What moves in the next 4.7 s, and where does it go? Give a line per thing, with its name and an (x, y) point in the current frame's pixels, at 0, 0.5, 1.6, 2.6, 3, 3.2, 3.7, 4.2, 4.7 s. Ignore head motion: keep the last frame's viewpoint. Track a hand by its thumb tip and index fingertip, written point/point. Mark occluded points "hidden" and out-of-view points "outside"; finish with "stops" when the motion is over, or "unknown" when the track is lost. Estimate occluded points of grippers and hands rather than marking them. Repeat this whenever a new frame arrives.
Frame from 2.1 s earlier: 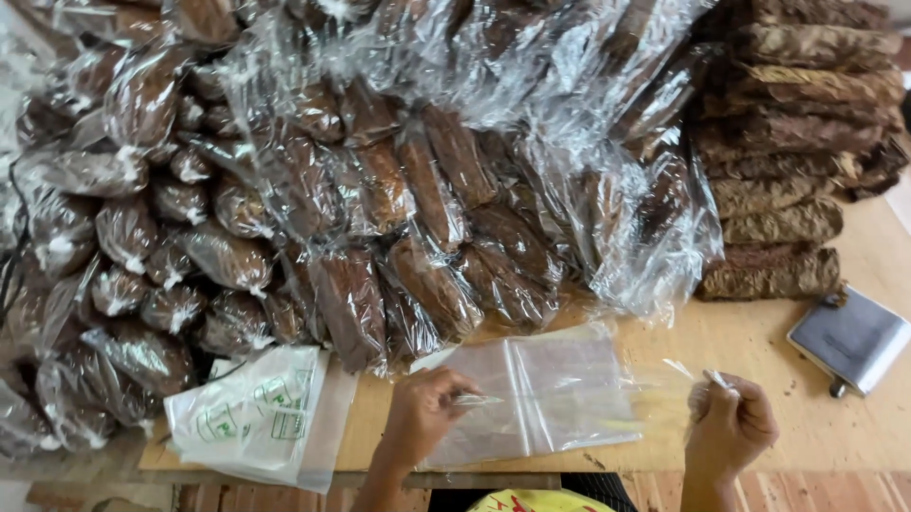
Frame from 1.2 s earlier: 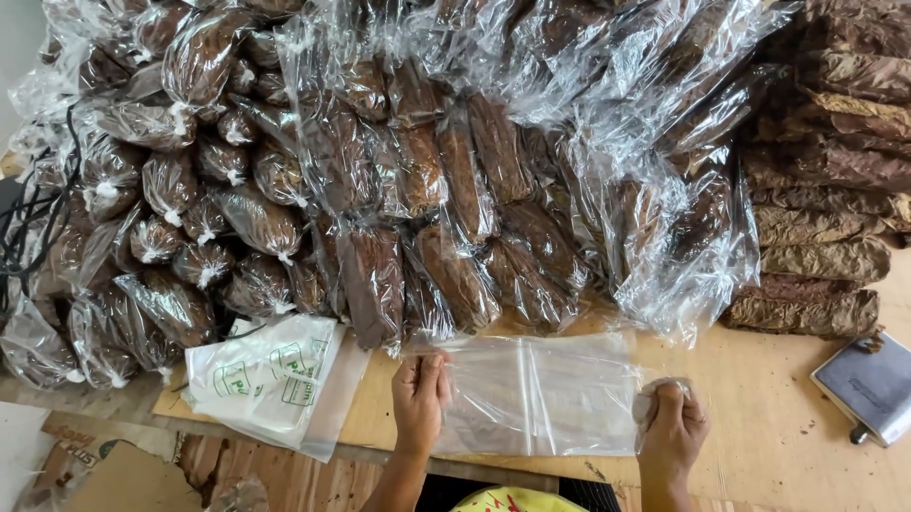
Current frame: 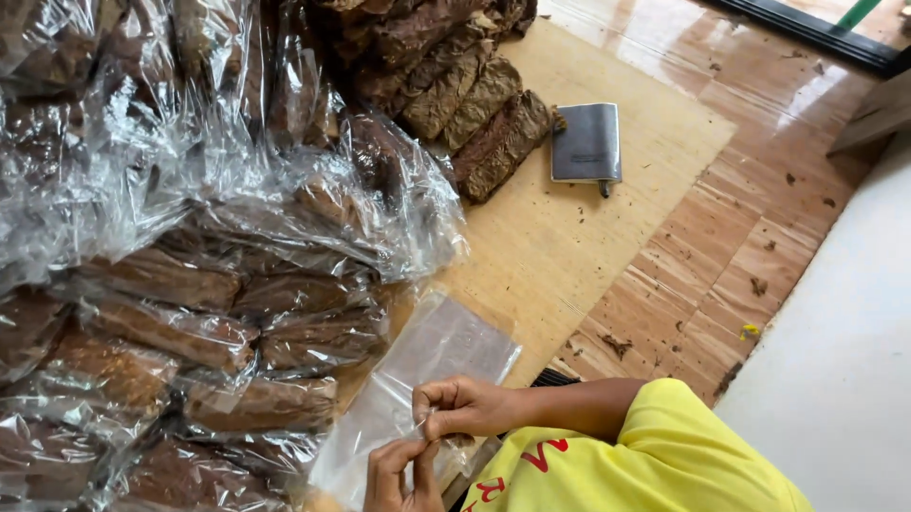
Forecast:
clear plastic bag: (444, 444) (418, 441) (414, 433) (431, 384) stops
light brown tobacco leaf bundle: (504, 146) (504, 146) (504, 146) (504, 146) (504, 146) (504, 146) (509, 142) (541, 161) (540, 206)
dark brown tobacco leaf bundle: hidden hidden hidden hidden hidden hidden hidden (509, 183) (506, 208)
left hand: (433, 439)/(423, 442) (414, 480)/(412, 475) (424, 439)/(410, 454) (428, 381)/(420, 344) (432, 383)/(422, 346) stops
right hand: (426, 429)/(429, 427) (443, 389)/(439, 396) (460, 427)/(410, 393) (500, 197)/(514, 174) (505, 163)/(507, 164) (501, 151)/(502, 162) (499, 139)/(526, 141) (555, 158)/(555, 157) (549, 201)/(552, 190)

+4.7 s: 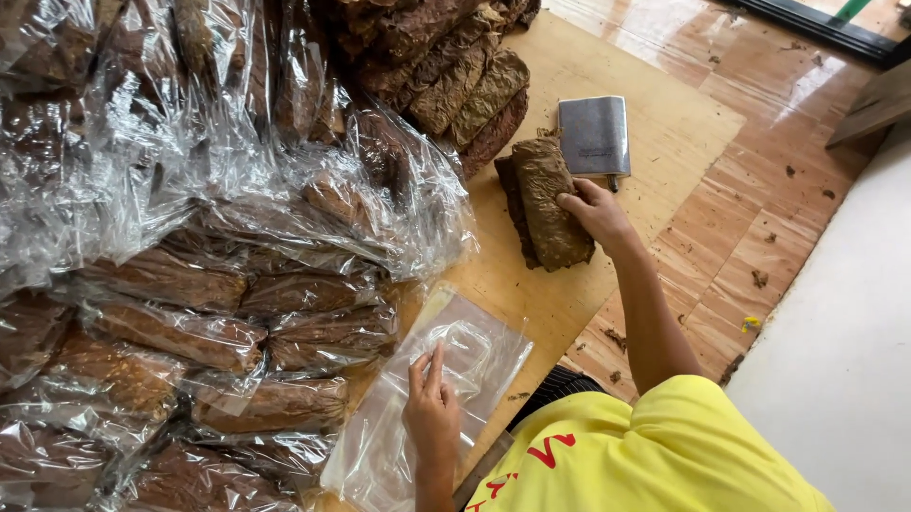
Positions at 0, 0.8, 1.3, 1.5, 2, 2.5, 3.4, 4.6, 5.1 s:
clear plastic bag: (441, 381) (446, 368) (445, 384) (444, 381) (390, 418) (381, 436) (385, 405) (405, 378) (426, 353)
light brown tobacco leaf bundle: (551, 202) (517, 219) (579, 190) (600, 183) (440, 352) (455, 345) (467, 358) (478, 376) (460, 381)
dark brown tobacco leaf bundle: (515, 203) (501, 238) (517, 226) stops
left hand: (441, 383)/(436, 347) (437, 384)/(435, 349) (442, 386)/(438, 350) (440, 387)/(437, 350) (442, 398)/(432, 370) (426, 403)/(420, 366) (415, 387)/(414, 344) (446, 394)/(461, 356) (449, 407)/(458, 365)
right hand: (560, 197)/(562, 185) (504, 258)/(513, 195) (587, 194)/(574, 176) (609, 195)/(579, 176) (469, 384)/(428, 330) (469, 352)/(449, 327) (504, 357)/(455, 341) (491, 372)/(480, 367) (491, 401)/(444, 335)

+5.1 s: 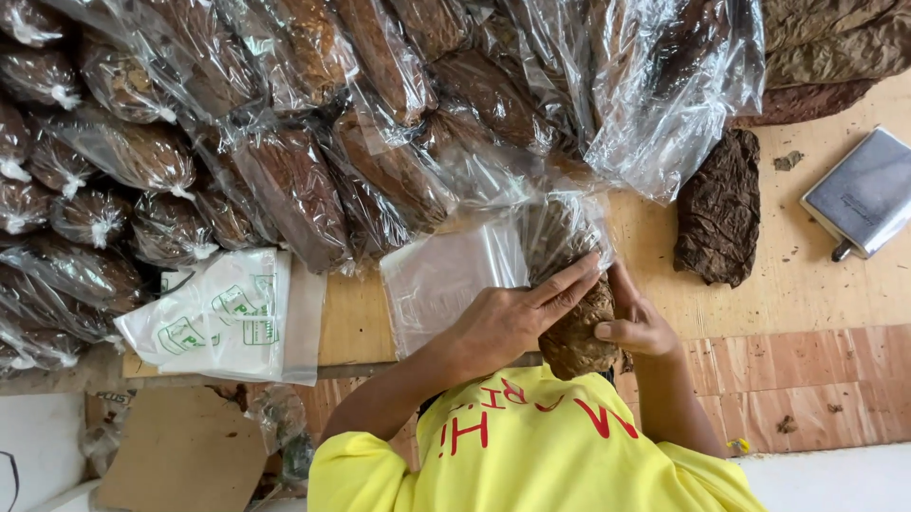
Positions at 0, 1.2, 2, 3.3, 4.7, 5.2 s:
clear plastic bag: (564, 245) (552, 227) (555, 244) (534, 252) (521, 254) (530, 256)
light brown tobacco leaf bundle: (569, 292) (550, 249) (545, 241) (528, 252) (514, 252) (524, 254)
left hand: (552, 304)/(600, 281) (542, 326)/(617, 319) (513, 254)/(470, 203) (468, 215)/(485, 217) (528, 251)/(517, 226) (474, 250)/(493, 231)
right hand: (575, 328)/(581, 244) (571, 288)/(591, 223) (545, 266)/(576, 204) (537, 269)/(550, 227) (521, 278)/(535, 234) (518, 264)/(535, 235)

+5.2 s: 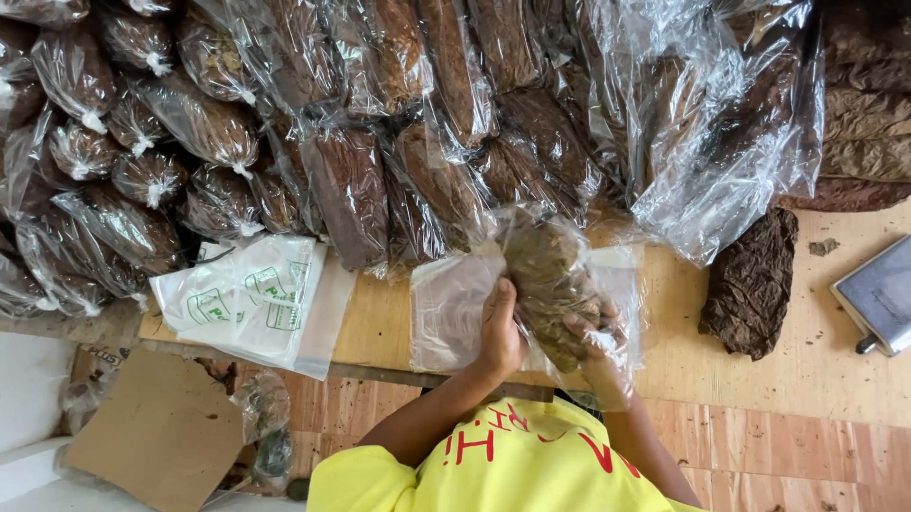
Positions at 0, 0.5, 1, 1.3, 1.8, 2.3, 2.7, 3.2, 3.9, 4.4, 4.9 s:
clear plastic bag: (559, 294) (548, 294) (523, 264) (519, 253) (463, 220) (523, 237) (540, 268) (512, 256) (487, 243) (478, 242) (461, 256)
light brown tobacco leaf bundle: (554, 292) (541, 290) (509, 253) (505, 247) (454, 212) (526, 242) (543, 272) (519, 265) (493, 252) (483, 247) (457, 253)
left hand: (505, 278)/(526, 264) (547, 275)/(543, 263) (540, 259)/(536, 251) (547, 255)/(534, 242) (507, 226)/(491, 212) (556, 256)/(540, 245) (481, 210)/(471, 178) (554, 278)/(553, 260) (531, 259)/(527, 257) (514, 247)/(509, 264) (464, 232)/(468, 232)
right hand: (549, 300)/(569, 275) (546, 309)/(565, 272) (554, 302)/(574, 254) (552, 302)/(583, 253) (627, 303)/(701, 236) (529, 315)/(557, 265) (564, 332)/(573, 297) (524, 357)/(530, 295) (529, 340)/(524, 350) (537, 334)/(531, 342) (561, 329)/(553, 347)

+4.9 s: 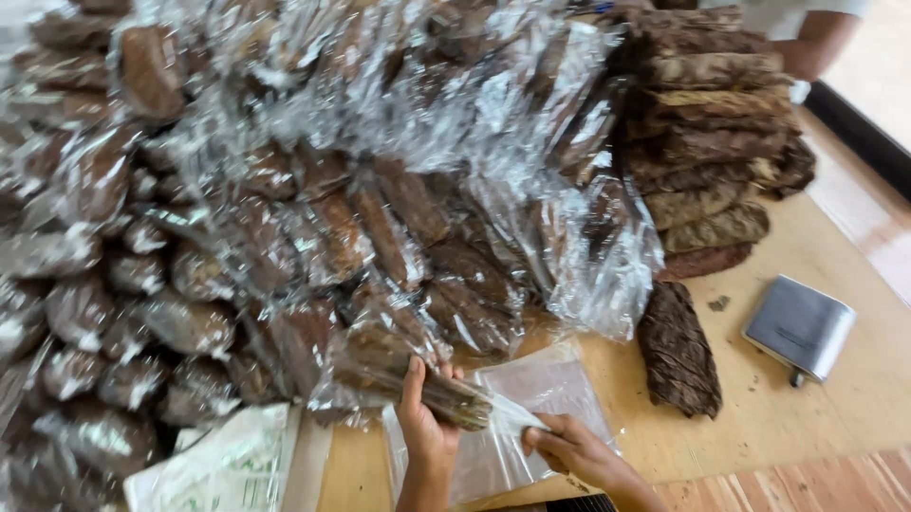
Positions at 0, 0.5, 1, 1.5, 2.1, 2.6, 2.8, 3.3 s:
clear plastic bag: (420, 384) (584, 404) (551, 479) (576, 498) (573, 488) (577, 497) (581, 478) (571, 494)
light brown tobacco leaf bundle: (416, 383) (564, 407) (543, 490) hidden hidden hidden hidden hidden
left hand: (416, 361)/(421, 361) (486, 415)/(474, 404) outside/(575, 404) outside (588, 505)/outside outside (581, 498)/outside (582, 505)/outside
right hand: (529, 433)/(528, 454) (693, 394)/(688, 400) (589, 470)/(563, 443) (594, 503)/(594, 479) (597, 499)/(590, 475) (575, 509)/(582, 510) (588, 465)/(599, 475) (586, 504)/(574, 502)

